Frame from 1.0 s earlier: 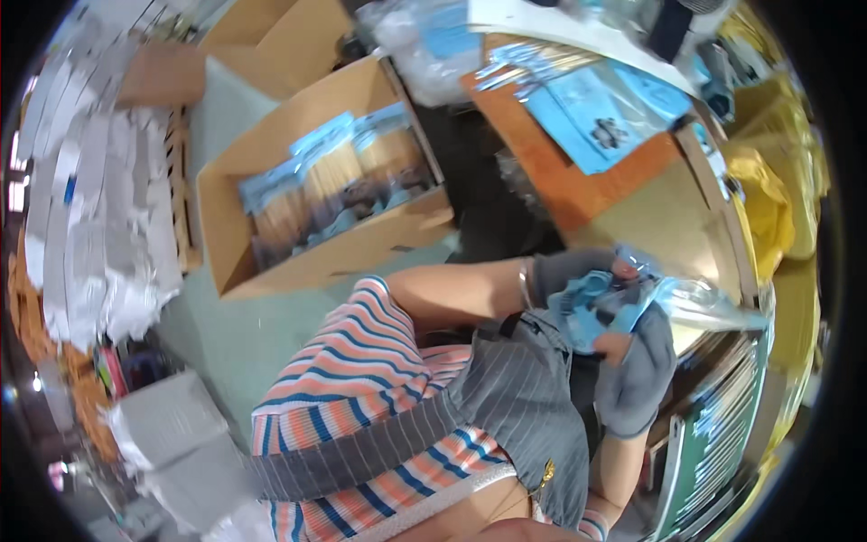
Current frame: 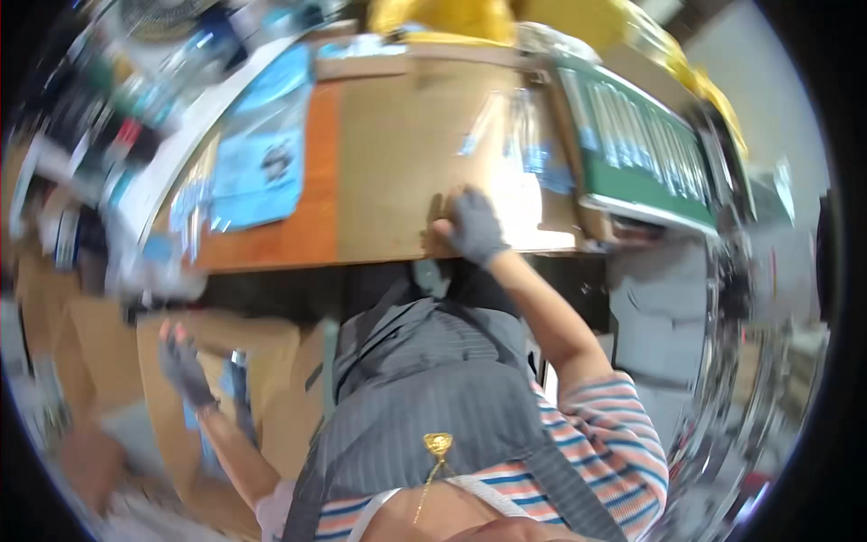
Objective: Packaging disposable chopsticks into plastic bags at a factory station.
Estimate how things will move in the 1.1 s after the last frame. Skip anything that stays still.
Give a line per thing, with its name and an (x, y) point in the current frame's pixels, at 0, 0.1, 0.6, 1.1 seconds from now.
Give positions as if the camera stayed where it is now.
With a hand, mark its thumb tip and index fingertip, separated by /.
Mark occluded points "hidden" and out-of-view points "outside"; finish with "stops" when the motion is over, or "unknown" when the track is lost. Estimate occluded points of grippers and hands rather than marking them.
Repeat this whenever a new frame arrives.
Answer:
left hand: (179, 328)/(170, 317) (201, 280)/(193, 266) (404, 151)/(393, 138) (404, 150)/(394, 136)
right hand: (441, 224)/(456, 190) (433, 230)/(447, 194) (417, 238)/(432, 207) (413, 236)/(429, 202)

